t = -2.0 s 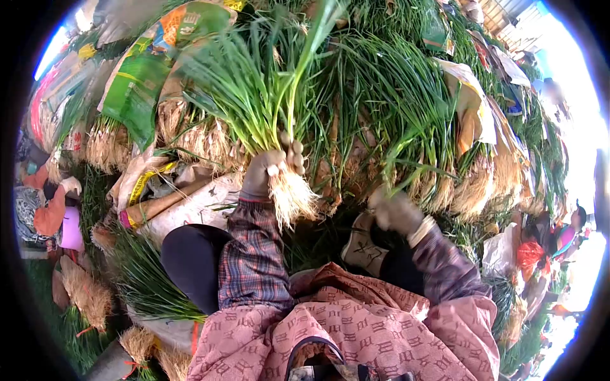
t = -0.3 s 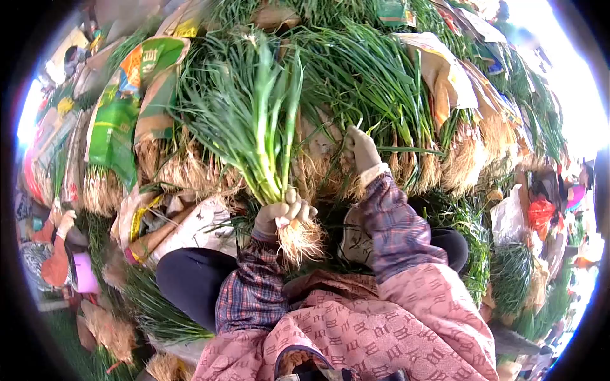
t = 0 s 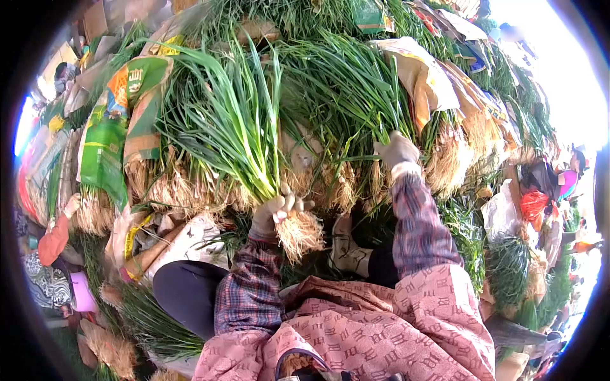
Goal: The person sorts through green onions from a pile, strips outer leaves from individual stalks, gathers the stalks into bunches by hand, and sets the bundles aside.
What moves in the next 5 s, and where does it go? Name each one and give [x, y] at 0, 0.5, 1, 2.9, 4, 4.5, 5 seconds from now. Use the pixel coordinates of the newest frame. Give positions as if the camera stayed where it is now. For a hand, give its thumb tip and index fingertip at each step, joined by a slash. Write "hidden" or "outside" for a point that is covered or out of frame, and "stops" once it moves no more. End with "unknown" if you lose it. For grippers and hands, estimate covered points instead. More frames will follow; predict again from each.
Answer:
bunch of green onions: [257, 167] [226, 169] [261, 184] [238, 189] [233, 166] [244, 168] [250, 178]
green onion stalk: [383, 119] [323, 116] [301, 150] hidden hidden hidden hidden
green onion stalk: hidden hidden hidden hidden [299, 142] [286, 135] [276, 159]
left hand: [280, 201]/[288, 190] [247, 196]/[256, 181] [283, 207]/[293, 204] [245, 226]/[253, 230] [246, 191]/[268, 171] [266, 194]/[276, 198] [270, 205]/[283, 206]
right hand: [372, 148]/[381, 148] [323, 139]/[332, 146] [315, 192]/[318, 191] [306, 144]/[303, 149] [308, 214]/[313, 205] [292, 166]/[294, 166] [313, 162]/[325, 163]

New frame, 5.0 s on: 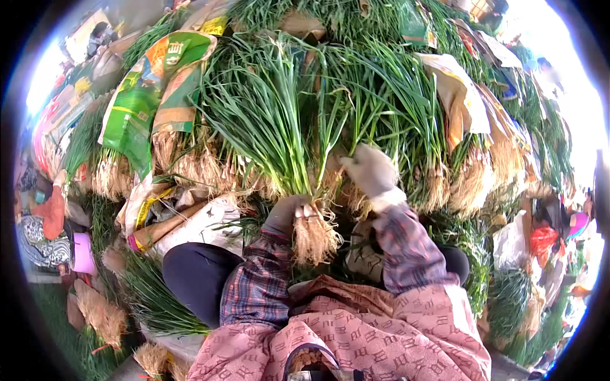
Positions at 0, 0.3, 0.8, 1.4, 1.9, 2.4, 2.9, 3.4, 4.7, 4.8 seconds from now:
bunch of green onions: [288, 167] [295, 166] [274, 174] [275, 169] [239, 166] [270, 168] [272, 168] [288, 153] [301, 155] [303, 156]
green onion stalk: [356, 133] [326, 133] [295, 165] [288, 161] hidden hidden hidden hidden hidden hidden
green onion stalk: hidden hidden hidden hidden hidden hidden [355, 152] [347, 145] [351, 139] [353, 139]
left hand: [304, 197]/[315, 200] [311, 204]/[323, 206] [281, 214]/[295, 187] [273, 207]/[297, 177] [249, 207]/[273, 178] [277, 211]/[297, 192] [280, 197]/[298, 182] [312, 185]/[321, 186] [323, 184]/[333, 192] [326, 187]/[335, 194]
right hand: [351, 162]/[362, 165] [329, 168]/[333, 168] [351, 191]/[349, 193] [347, 169]/[341, 182] [300, 160]/[306, 158] [300, 163]/[298, 159] [333, 258]/[333, 253] [332, 176]/[339, 188] [342, 172]/[355, 177] [343, 159]/[354, 162]

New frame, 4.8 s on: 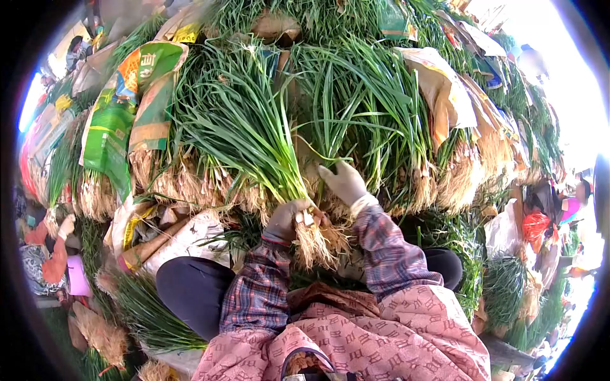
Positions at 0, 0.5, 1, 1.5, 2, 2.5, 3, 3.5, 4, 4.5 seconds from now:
bunch of green onions: [278, 170] [256, 174] [276, 172] [272, 181] [273, 181] [262, 186] [276, 185] [286, 196] [284, 200] [274, 203]
green onion stalk: [328, 152] [287, 153] hidden hidden hidden hidden hidden hidden hidden hidden
green onion stalk: hidden hidden [371, 141] [336, 163] [302, 182] [293, 180] hidden hidden hidden hidden
green onion stalk: hidden hidden hidden hidden hidden hidden hidden [381, 192] [349, 189] [309, 193]
left hand: [305, 200]/[315, 206] [265, 229]/[271, 206] [293, 214]/[307, 202] [295, 206]/[301, 208] [286, 210]/[298, 208] [268, 220]/[283, 215] [289, 219]/[303, 193] [296, 223]/[311, 215] [293, 228]/[308, 244] [273, 237]/[293, 227]
right hand: [321, 169]/[334, 169] [340, 192]/[335, 192] [371, 163]/[377, 162] [350, 187]/[359, 187] [319, 212]/[323, 203] [300, 171]/[285, 183] [348, 240]/[352, 238] [380, 196]/[380, 192] [340, 202]/[342, 209] [313, 216]/[309, 183]

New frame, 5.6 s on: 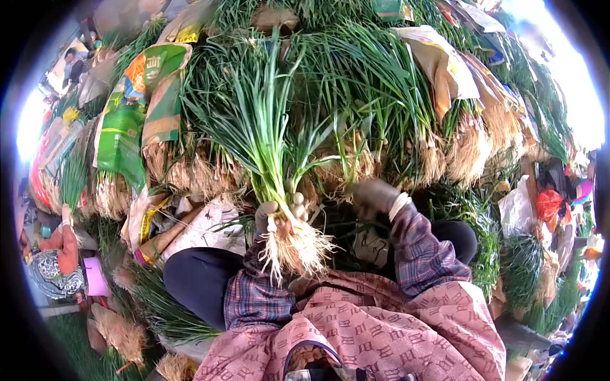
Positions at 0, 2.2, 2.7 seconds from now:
bunch of green onions: [270, 171] [287, 169] [279, 131]
green onion stalk: [417, 119] [417, 119] [423, 107]
left hand: [273, 205]/[294, 187] [295, 197]/[311, 194] [301, 161]/[309, 147]
right hand: [357, 195]/[352, 196] [359, 215]/[361, 212] [419, 124]/[432, 119]

